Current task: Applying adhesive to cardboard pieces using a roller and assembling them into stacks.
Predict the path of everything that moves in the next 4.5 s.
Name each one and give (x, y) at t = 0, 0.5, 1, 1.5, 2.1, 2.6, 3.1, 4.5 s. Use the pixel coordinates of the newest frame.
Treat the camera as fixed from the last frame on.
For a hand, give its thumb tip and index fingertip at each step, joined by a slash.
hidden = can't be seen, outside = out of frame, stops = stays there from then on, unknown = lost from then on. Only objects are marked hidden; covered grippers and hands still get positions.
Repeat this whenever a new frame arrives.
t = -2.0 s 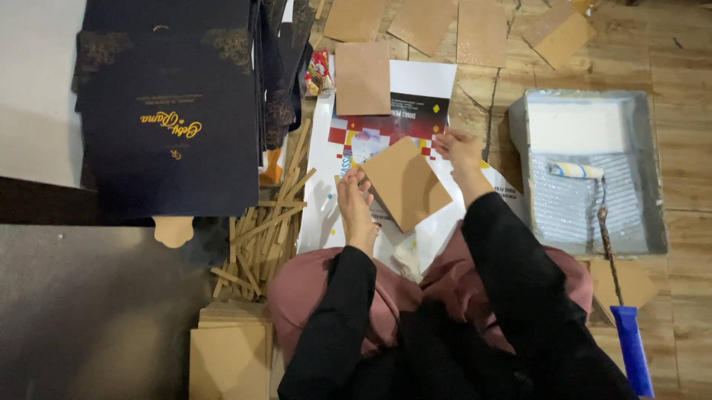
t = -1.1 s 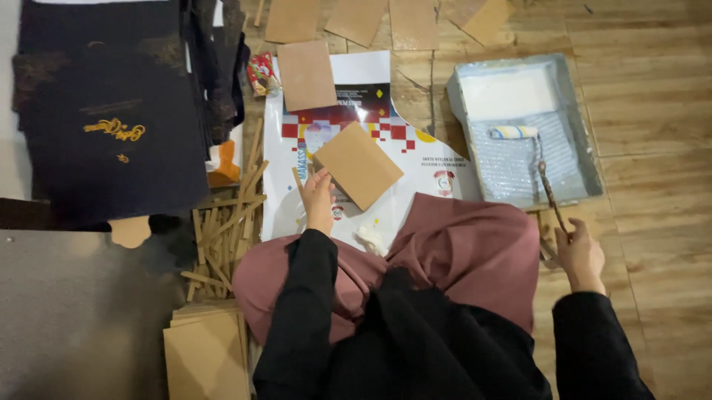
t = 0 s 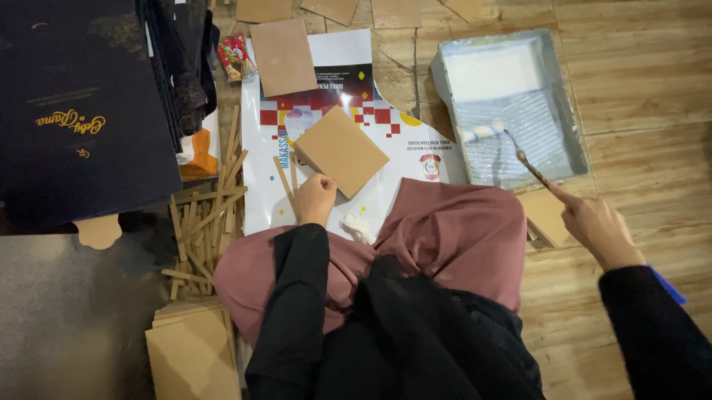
paint roller with blue handle: (541, 178) (505, 171) (418, 166) (438, 188) (392, 145) (443, 190) (464, 208) (401, 176)
left hand: (328, 185)/(329, 186) (342, 194)/(330, 204) (340, 193)/(339, 206) (344, 192)/(342, 199) (342, 193)/(340, 199) (345, 193)/(345, 201) (342, 192)/(345, 203) (316, 199)/(316, 205)
right hand: (572, 212)/(555, 184) (539, 202)/(522, 170) (450, 186)/(421, 167) (478, 218)/(450, 189) (427, 163)/(397, 143) (482, 217)/(453, 192) (504, 238)/(480, 208) (445, 197)/(408, 176)

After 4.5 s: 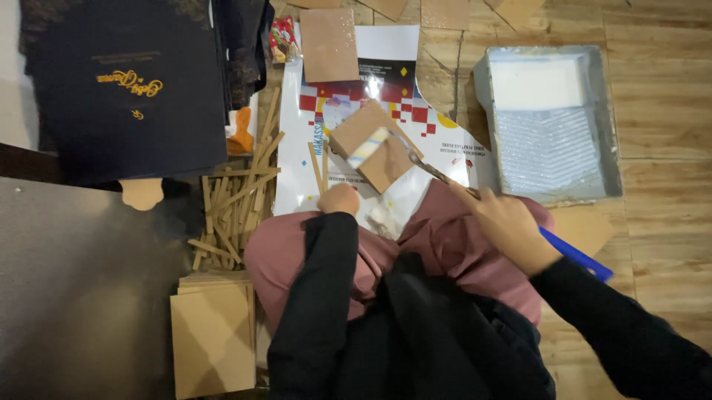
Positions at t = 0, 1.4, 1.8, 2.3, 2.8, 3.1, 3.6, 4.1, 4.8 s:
paint roller with blue handle: (445, 179) (518, 208) (588, 196) (572, 201) stops
rectangular brown cardboard piece: (376, 144) (376, 144) (376, 144) (376, 144) (376, 146) (377, 148) (381, 145) (389, 124) (405, 59)
left hand: (346, 194)/(345, 199) (332, 174)/(336, 167) (360, 178)/(360, 168) (377, 181)/(360, 176) (376, 178)/(361, 175) (376, 176)/(359, 176) (373, 176)/(362, 174) (369, 168)/(357, 164) (362, 156)/(350, 151)
right hand: (485, 204)/(451, 180) (552, 243)/(540, 222) (609, 239)/(612, 210) (509, 176)/(506, 165) (430, 156)/(423, 153) (425, 161)/(421, 160) (433, 154)/(431, 155) (438, 146)/(436, 145) (455, 105)/(456, 100)

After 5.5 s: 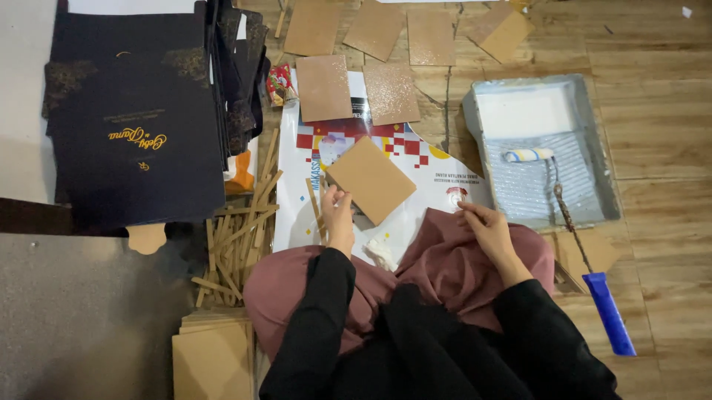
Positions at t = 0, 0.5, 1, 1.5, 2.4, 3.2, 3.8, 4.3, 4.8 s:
thin cardboard strip: hidden hidden hidden hidden hidden hidden hidden (257, 211) (328, 191)
left hand: (349, 193)/(335, 186) (337, 188)/(338, 196) (331, 195)/(342, 208) (365, 193)/(359, 199) (344, 192)/(354, 204) (312, 192)/(331, 202) (256, 226)/(240, 211) (264, 210)/(259, 204) (356, 186)/(351, 206)
right hand: (465, 214)/(457, 203) (449, 219)/(443, 212) (457, 194)/(460, 181) (532, 103)/(532, 74) (526, 106)/(527, 78) (431, 211)/(427, 195) (378, 256)/(369, 250) (378, 250)/(369, 245) (365, 214)/(367, 213)

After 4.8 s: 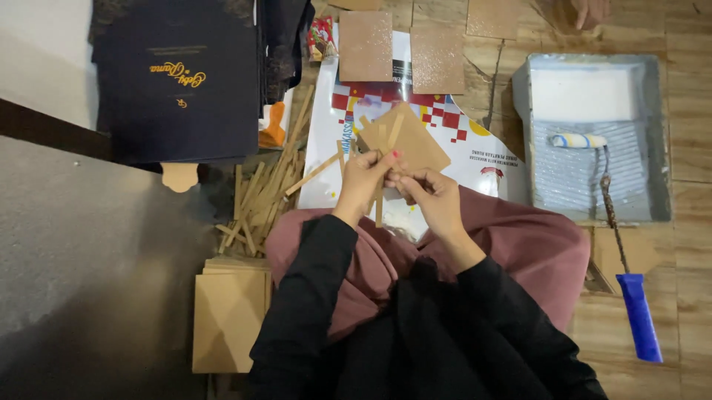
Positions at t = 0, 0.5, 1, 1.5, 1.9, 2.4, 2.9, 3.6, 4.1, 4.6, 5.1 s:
thin cardboard strip: (392, 141) (398, 143) (376, 159) (370, 152) stops
thin cardboard strip: (376, 144) (337, 151) (331, 142) (346, 148) (352, 145) (360, 151) (366, 151) (397, 144) (389, 153) (386, 157) (375, 153)
thin cardboard strip: (368, 152) (338, 164) (335, 160) (345, 161) (353, 163) (360, 162) (365, 166) (355, 155) (359, 155) (354, 159) (361, 156)
left hand: (398, 151)/(390, 171) (331, 142)/(336, 139) (327, 134)/(331, 131) (338, 139)/(344, 134) (347, 141)/(353, 134) (344, 145)/(356, 135) (359, 145)/(368, 135) (346, 149)/(352, 140) (345, 144)/(347, 146) (337, 145)/(334, 147) (347, 142)/(346, 143)
right hand: (402, 181)/(404, 181) (410, 171)/(414, 168) (390, 180)/(394, 173) (379, 165)/(380, 164) (364, 179)/(373, 174) (389, 169)/(378, 155) (384, 178)/(385, 174) (410, 170)/(411, 163) (404, 174)/(407, 168) (404, 179)/(405, 174) (384, 166)/(375, 176)

